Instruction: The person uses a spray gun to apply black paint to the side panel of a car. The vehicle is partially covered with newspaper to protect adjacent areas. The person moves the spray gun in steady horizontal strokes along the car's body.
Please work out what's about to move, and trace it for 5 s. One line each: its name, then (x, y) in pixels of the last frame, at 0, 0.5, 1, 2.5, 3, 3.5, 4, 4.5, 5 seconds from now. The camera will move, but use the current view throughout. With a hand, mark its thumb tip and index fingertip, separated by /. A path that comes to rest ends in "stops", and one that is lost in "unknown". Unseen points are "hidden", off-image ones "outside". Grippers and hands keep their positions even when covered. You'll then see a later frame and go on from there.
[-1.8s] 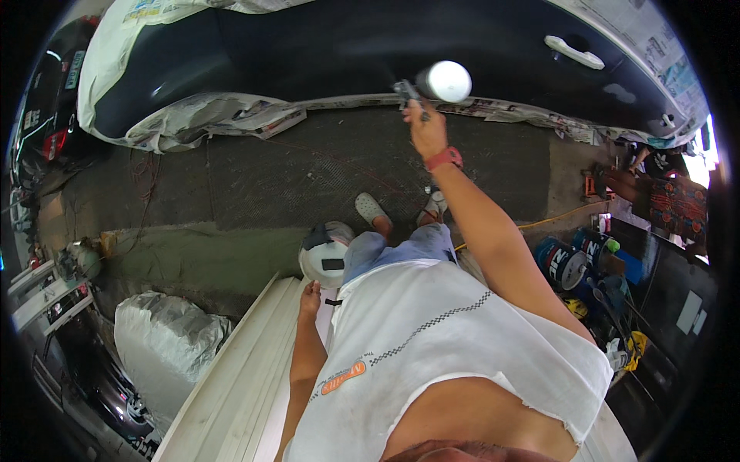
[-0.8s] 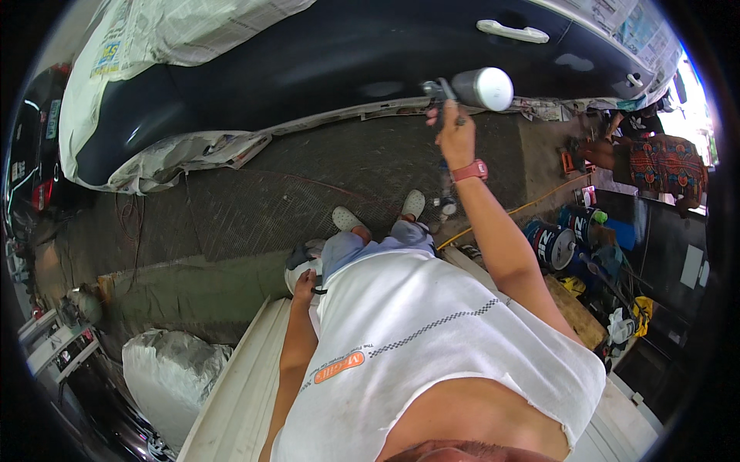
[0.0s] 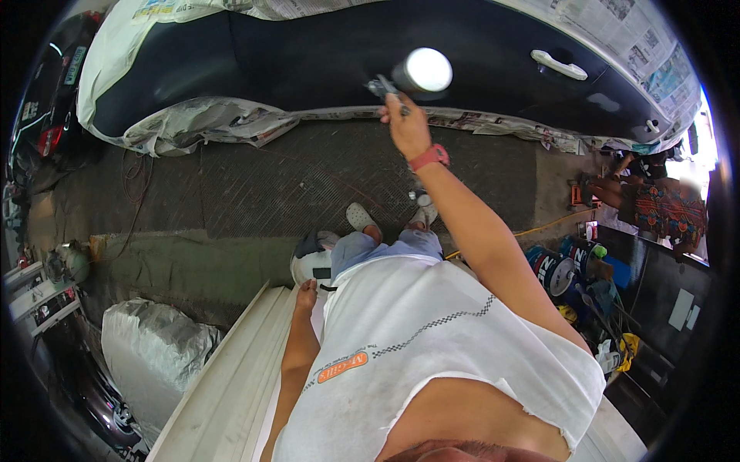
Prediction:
spray gun with white-lidded paint cup: (407, 79) (558, 128) (479, 90) (565, 104) (416, 49) (465, 56) (583, 130) (441, 106) (331, 118)
red air hose: (353, 188) (465, 234) (369, 193) (372, 197) (331, 190) (341, 195) (370, 192) (346, 179) (286, 147)
left hand: (314, 277)/(313, 279) (312, 240)/(309, 241) (318, 255)/(316, 256) (316, 246)/(317, 248) (314, 254)/(314, 255) (317, 259)/(315, 260) (316, 244)/(313, 246) (312, 253)/(310, 256) (306, 298)/(304, 301)
right hand: (390, 97)/(385, 99) (546, 124)/(532, 127) (460, 99)/(447, 104) (553, 101)/(534, 103) (396, 66)/(386, 76) (451, 60)/(434, 65) (573, 121)/(555, 119) (423, 118)/(421, 104) (315, 135)/(319, 131)

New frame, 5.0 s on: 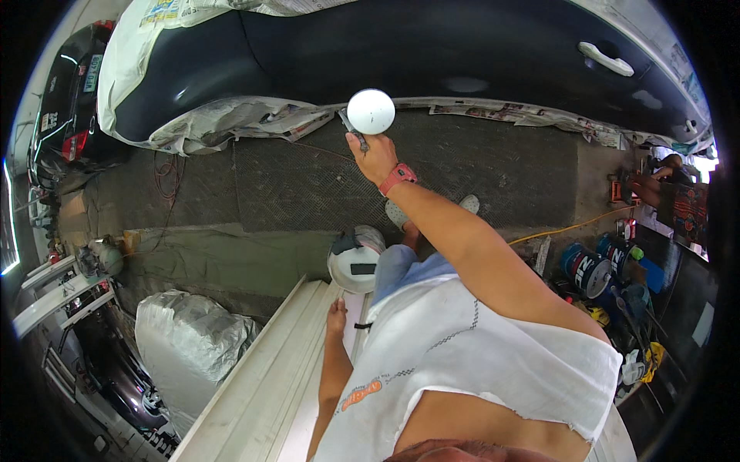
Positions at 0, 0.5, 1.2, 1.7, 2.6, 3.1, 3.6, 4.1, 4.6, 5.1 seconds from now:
spray gun with white-lidded paint cup: (365, 117) (348, 119) (537, 145) (484, 122) (474, 97) (558, 87) (505, 62) (499, 46) (621, 112) (647, 137)
red air hose: (318, 150) (311, 136) (414, 154) (442, 129) (430, 126) (449, 159) (402, 168) (413, 174) (464, 187) (509, 196)
left hand: (342, 298)/(340, 299) (341, 303)/(338, 304) (344, 275)/(341, 272) (365, 255)/(354, 250) (364, 254)/(352, 249) (353, 256)/(343, 254) (359, 245)/(352, 243) (353, 274)/(346, 274) (359, 236)/(353, 236) (385, 250)/(378, 253)
right hand: (348, 137)/(353, 131) (337, 139)/(338, 134) (517, 146)/(519, 132) (467, 140)/(465, 128) (456, 121)/(451, 100) (544, 93)/(522, 85) (488, 78)/(466, 77) (488, 60)/(462, 60) (616, 110)/(592, 103) (644, 135)/(626, 126)

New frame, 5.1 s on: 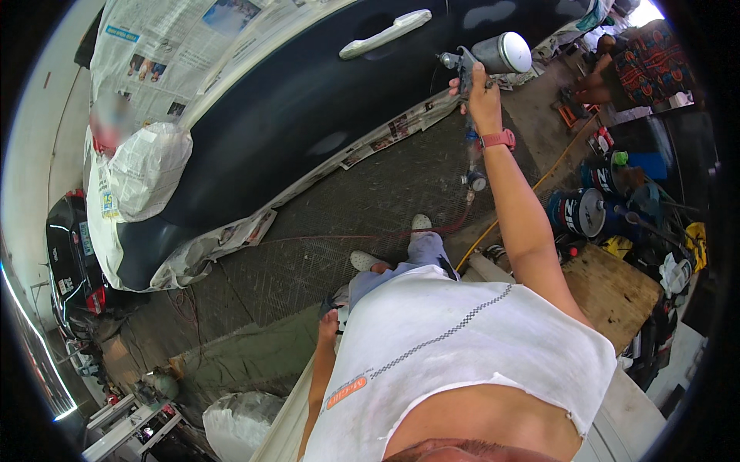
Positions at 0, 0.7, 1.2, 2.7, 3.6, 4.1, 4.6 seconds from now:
spray gun with white-lidded paint cup: (486, 60) (453, 99) (306, 181) (424, 137) (374, 173) (335, 187) (376, 168)
red air hose: (358, 236) (351, 219) (286, 219) (321, 215) (318, 214) (298, 219) (312, 216)
left hand: (335, 308)/(336, 311) (346, 308)/(343, 310) (348, 324)/(344, 326) (314, 323)/(310, 322) (321, 321)/(314, 319) (322, 335)/(315, 330) (324, 328)/(319, 326)
right hand: (476, 64)/(459, 72) (434, 114)/(427, 110) (303, 206)/(301, 198) (404, 145)/(407, 130) (363, 186)/(366, 177) (327, 204)/(328, 198) (356, 181)/(361, 175)

